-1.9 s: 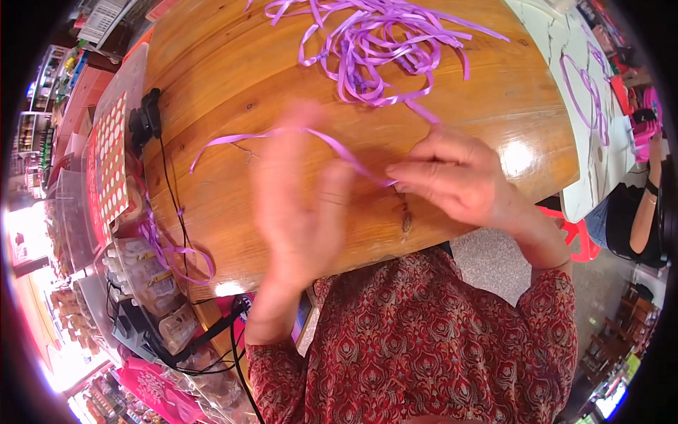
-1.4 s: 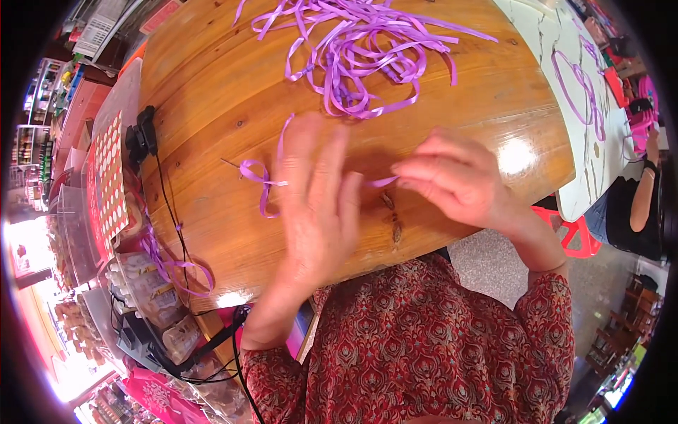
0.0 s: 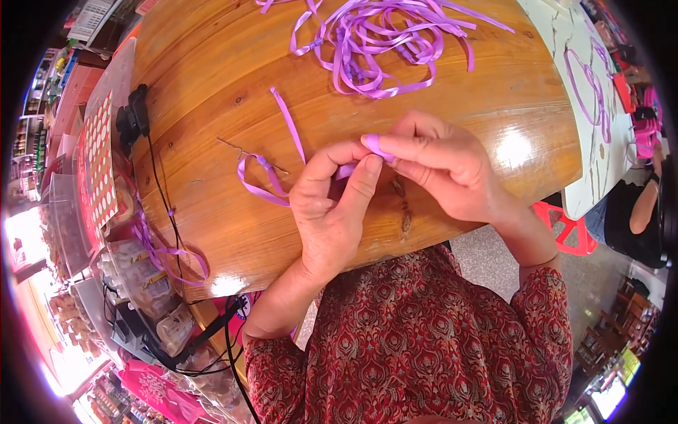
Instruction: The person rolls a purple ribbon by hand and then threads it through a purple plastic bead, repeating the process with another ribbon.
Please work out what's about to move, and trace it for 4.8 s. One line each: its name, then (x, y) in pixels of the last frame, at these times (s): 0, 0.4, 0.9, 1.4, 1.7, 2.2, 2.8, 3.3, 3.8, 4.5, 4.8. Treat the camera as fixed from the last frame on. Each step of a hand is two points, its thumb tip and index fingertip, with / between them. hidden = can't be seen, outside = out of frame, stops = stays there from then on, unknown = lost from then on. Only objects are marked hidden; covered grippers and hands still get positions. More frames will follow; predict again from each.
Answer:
purple ribbon with plastic beads: (345, 172) (355, 170) (348, 175) (346, 182) (331, 172) (333, 181) (341, 164) (351, 163) (326, 185) (312, 188) (319, 191)
left hand: (372, 164)/(370, 149) (378, 165)/(375, 154) (371, 170)/(376, 162) (371, 172)/(375, 169) (358, 162)/(356, 158) (359, 176)/(356, 167) (332, 171)/(339, 154) (355, 176)/(351, 159) (352, 178)/(350, 162) (339, 177)/(338, 165) (348, 182)/(348, 168)
right hand: (396, 171)/(372, 148) (396, 161)/(374, 140) (392, 174)/(374, 150) (403, 187)/(370, 171) (381, 172)/(368, 143) (373, 160)/(371, 160) (370, 168)/(357, 151) (382, 168)/(375, 161) (387, 165)/(384, 153) (381, 166)/(365, 134) (377, 186)/(355, 153)

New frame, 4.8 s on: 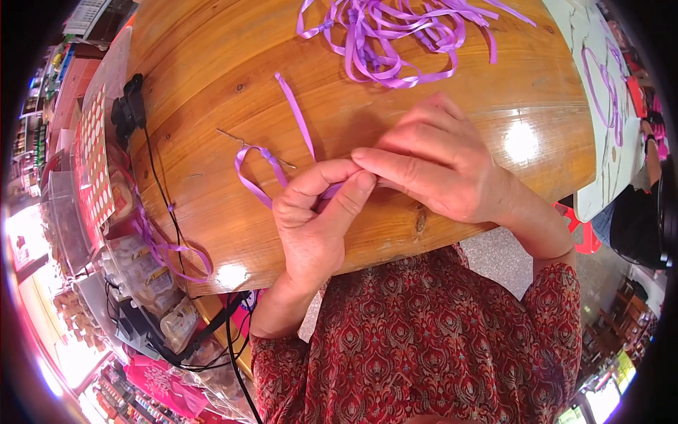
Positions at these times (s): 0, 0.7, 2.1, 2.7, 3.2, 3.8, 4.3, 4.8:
purple ribbon with plastic beads: (331, 191) (353, 202) (354, 186) (338, 175) (327, 208) (345, 138) (345, 133) (334, 125)
left hand: (363, 181)/(363, 166) (387, 189)/(388, 181) (353, 202)/(346, 180) (299, 197)/(293, 178) (344, 215)/(341, 192) (192, 216)/(192, 216) (131, 243)/(137, 238) (128, 216)/(124, 201)
right hand: (393, 185)/(372, 151) (411, 192)/(402, 161) (527, 82)/(513, 70) (557, 49)/(573, 16) (370, 214)/(339, 184) (551, 94)/(550, 77) (588, 96)/(587, 84) (604, 83)/(593, 55)

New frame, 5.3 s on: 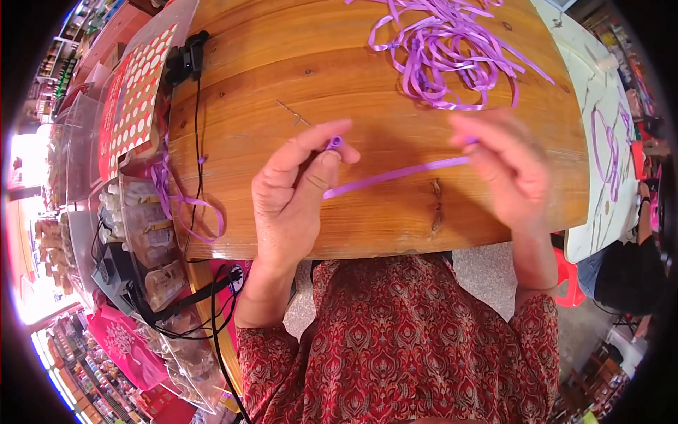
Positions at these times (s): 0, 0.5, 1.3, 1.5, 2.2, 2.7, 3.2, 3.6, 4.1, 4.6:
purple ribbon with plastic beads: (400, 173) (391, 177) (410, 164) (409, 165) (412, 170) (410, 171) (410, 173) (404, 155) (411, 168) (416, 177)
left hand: (333, 157)/(336, 125) (367, 167)/(371, 147) (401, 173)/(397, 153) (403, 172)/(400, 155) (408, 182)/(402, 164) (409, 182)/(400, 164) (410, 182)/(401, 167) (390, 152)/(396, 157) (408, 179)/(406, 164) (412, 188)/(409, 170)
right hand: (471, 144)/(463, 111) (417, 171)/(409, 138) (422, 174)/(421, 157) (418, 171)/(417, 152) (421, 178)/(424, 158) (420, 178)/(418, 162) (413, 182)/(415, 165) (415, 165)/(412, 142) (422, 171)/(425, 148) (423, 185)/(424, 169)

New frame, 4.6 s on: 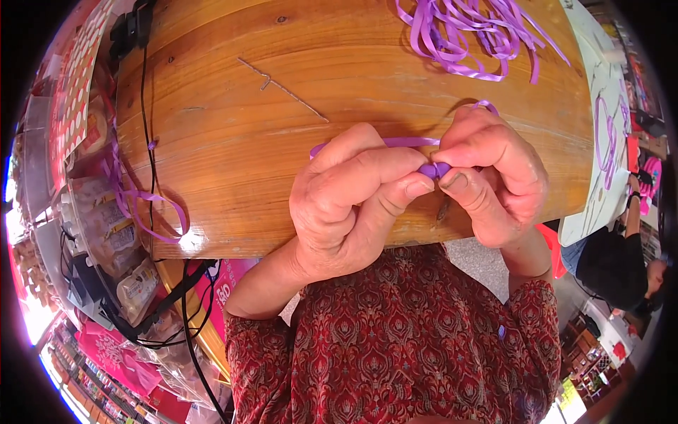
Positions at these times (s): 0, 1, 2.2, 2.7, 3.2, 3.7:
purple ribbon with plastic beads: (431, 167) (434, 161) (430, 157) (431, 164) (424, 150) (422, 154)
left hand: (424, 180)/(424, 159) (419, 171)/(424, 154) (416, 165)/(417, 149) (425, 186)/(426, 153) (423, 202)/(425, 177) (431, 211)/(425, 187)
right hand: (440, 178)/(442, 158) (447, 169)/(449, 144) (449, 157)/(450, 143) (455, 168)/(455, 153) (449, 183)/(453, 169) (440, 195)/(447, 175)

